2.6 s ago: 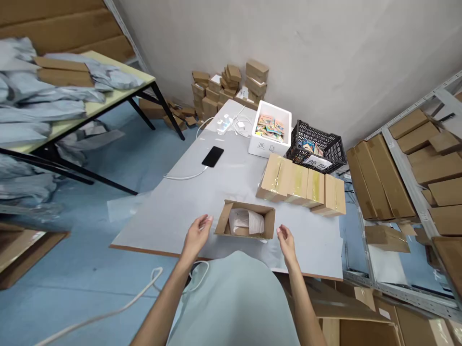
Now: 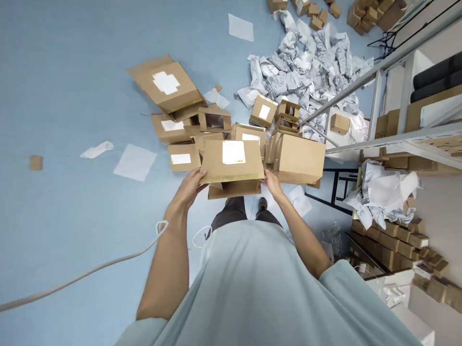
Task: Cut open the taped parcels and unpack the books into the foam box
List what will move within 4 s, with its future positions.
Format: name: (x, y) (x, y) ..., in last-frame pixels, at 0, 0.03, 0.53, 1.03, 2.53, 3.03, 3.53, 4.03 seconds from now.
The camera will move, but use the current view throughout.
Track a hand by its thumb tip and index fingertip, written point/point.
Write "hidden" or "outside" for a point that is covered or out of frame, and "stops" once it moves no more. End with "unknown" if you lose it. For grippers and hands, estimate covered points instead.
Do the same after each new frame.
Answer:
open cardboard box with white label: (232, 165) (233, 162) (244, 138) (244, 138) hidden hidden hidden hidden
left hand: (205, 172)/(206, 169) (206, 169)/(207, 166) (225, 151)/(226, 144) (229, 152)/(231, 147) outside outside outside outside
right hand: (265, 167)/(257, 170) (265, 164)/(257, 168) (261, 152)/(260, 150) (253, 163)/(252, 160) outside outside outside outside

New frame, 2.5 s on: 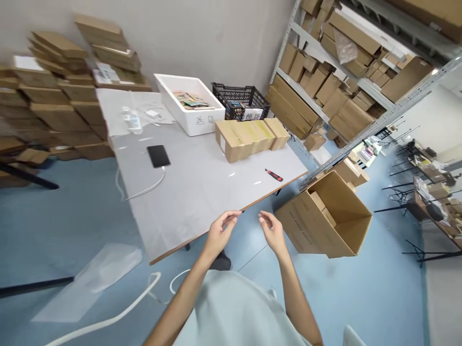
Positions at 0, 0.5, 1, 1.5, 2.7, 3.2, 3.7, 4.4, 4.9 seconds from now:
taped cardboard parcel: (276, 133) (276, 133) (276, 133) (274, 129) (275, 149) (239, 170) (232, 182) (237, 179) (235, 180)
left hand: (238, 217)/(239, 216) (270, 167)/(270, 168) (277, 143)/(275, 142) (279, 140)/(275, 140) (270, 157)/(266, 157) (227, 184)/(221, 181) (216, 207)/(209, 203) (220, 192)/(207, 189) unknown
right hand: (259, 218)/(257, 213) (283, 178)/(285, 176) (282, 138)/(284, 138) (280, 136)/(280, 136) (288, 142)/(287, 145) (260, 167)/(259, 169) (258, 181)/(257, 181) (257, 172)/(255, 170) (260, 183)/(258, 182)

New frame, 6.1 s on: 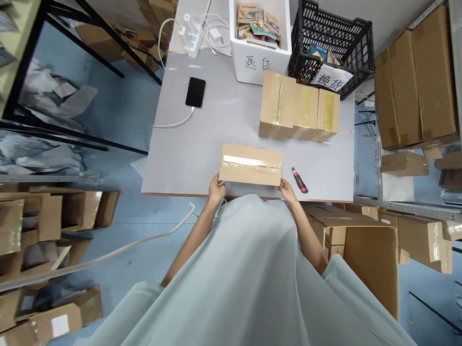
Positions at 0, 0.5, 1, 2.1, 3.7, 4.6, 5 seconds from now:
taped cardboard parcel: (250, 164) (252, 159) (251, 161) (278, 160) (194, 149) (240, 163) (242, 161)
left hand: (226, 183)/(224, 170) (219, 165)/(218, 159) (223, 173)/(227, 172) (298, 184)/(292, 185) unknown
right hand: (275, 183)/(273, 175) (279, 172)/(278, 166) (273, 179)/(274, 176) (298, 180)/(296, 177) (192, 189)/(193, 172) (273, 177)/(279, 171) (269, 167)/(270, 162)

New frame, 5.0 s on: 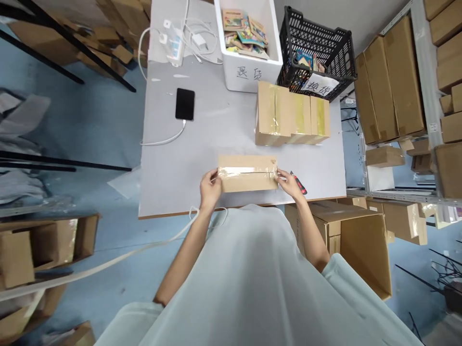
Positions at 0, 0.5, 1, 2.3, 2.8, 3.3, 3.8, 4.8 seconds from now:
large taped cardboard parcel: (273, 113) (271, 112) (292, 110) stops
yellow-taped cardboard parcel: (300, 117) (300, 115) (319, 113) stops
yellow-taped cardboard parcel: (320, 119) (329, 117) (338, 115) stops
red and black utility knife: (300, 184) (300, 184) (300, 184) hidden (234, 176) (234, 173) (279, 171) (285, 172)
left hand: (220, 176)/(217, 168) (262, 131)/(253, 123) (285, 129)/(277, 121) (231, 180)/(219, 164) (232, 180)/(226, 163) (232, 180)/(226, 163) (232, 178)/(226, 164) (235, 172)/(220, 162)

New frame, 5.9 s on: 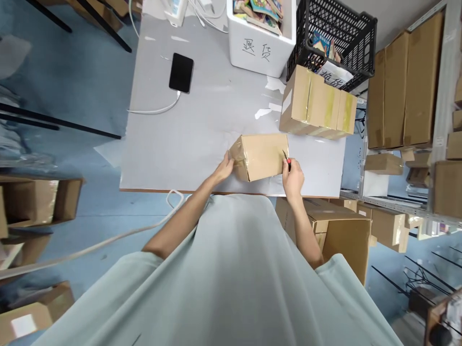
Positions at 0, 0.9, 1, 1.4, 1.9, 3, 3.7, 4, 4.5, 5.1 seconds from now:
taped cardboard parcel: (259, 157) (251, 157) (251, 158) (250, 157) (250, 158) (253, 160) (251, 161) (255, 162) (256, 162) (251, 163)
red and black utility knife: (289, 163) (235, 172) (233, 172) (230, 171) (228, 170) hidden hidden hidden (231, 183) (281, 178)
left hand: (236, 156)/(233, 147) (230, 149)/(230, 140) (230, 149)/(231, 140) (230, 151)/(232, 141) (230, 150)/(233, 141) (232, 150)/(232, 142) (231, 148)/(228, 142) (233, 149)/(231, 143) (235, 151)/(233, 144) (243, 148)/(245, 137)
right hand: (285, 161)/(283, 163) (231, 174)/(233, 161) (229, 174)/(231, 160) (228, 174)/(232, 160) (228, 173)/(231, 159) (234, 183)/(233, 170) (236, 192)/(233, 177) (243, 194)/(237, 176) (235, 186)/(234, 188) (278, 176)/(276, 176)

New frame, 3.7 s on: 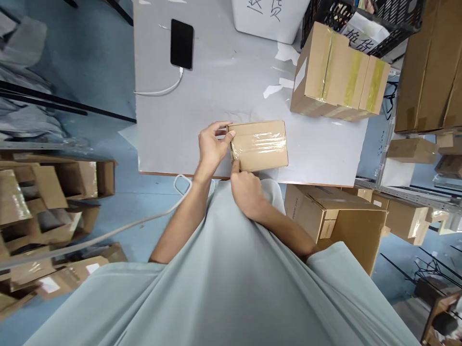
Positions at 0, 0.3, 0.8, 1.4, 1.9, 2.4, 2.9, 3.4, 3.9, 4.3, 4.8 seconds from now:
taped cardboard parcel: (258, 146) (262, 147) (263, 147) (258, 148) (256, 148) (254, 149) (256, 149) (234, 146) (225, 144) (247, 146) (246, 145)
red and black utility knife: hidden hidden (237, 169) (290, 165) (291, 164) (288, 155) (288, 165) (290, 168) (271, 157) (288, 150) (231, 147)
left hand: (237, 132)/(233, 124) (238, 133)/(236, 125) (240, 135)/(238, 127) (248, 131)/(251, 119) (282, 152)/(286, 144) (284, 152)/(288, 143) (285, 152)/(289, 143) (257, 147)/(258, 130) (184, 140)/(196, 132) (214, 145)/(220, 134) (221, 150)/(221, 134)
right hand: (242, 179)/(239, 162) (249, 182)/(243, 162) (240, 173)/(241, 174) (287, 163)/(285, 163) (287, 162)/(287, 155) (285, 157)/(289, 152) (286, 171)/(287, 168) (290, 158)/(287, 160) (270, 147)/(269, 154) (285, 149)/(285, 149) (228, 150)/(229, 146)

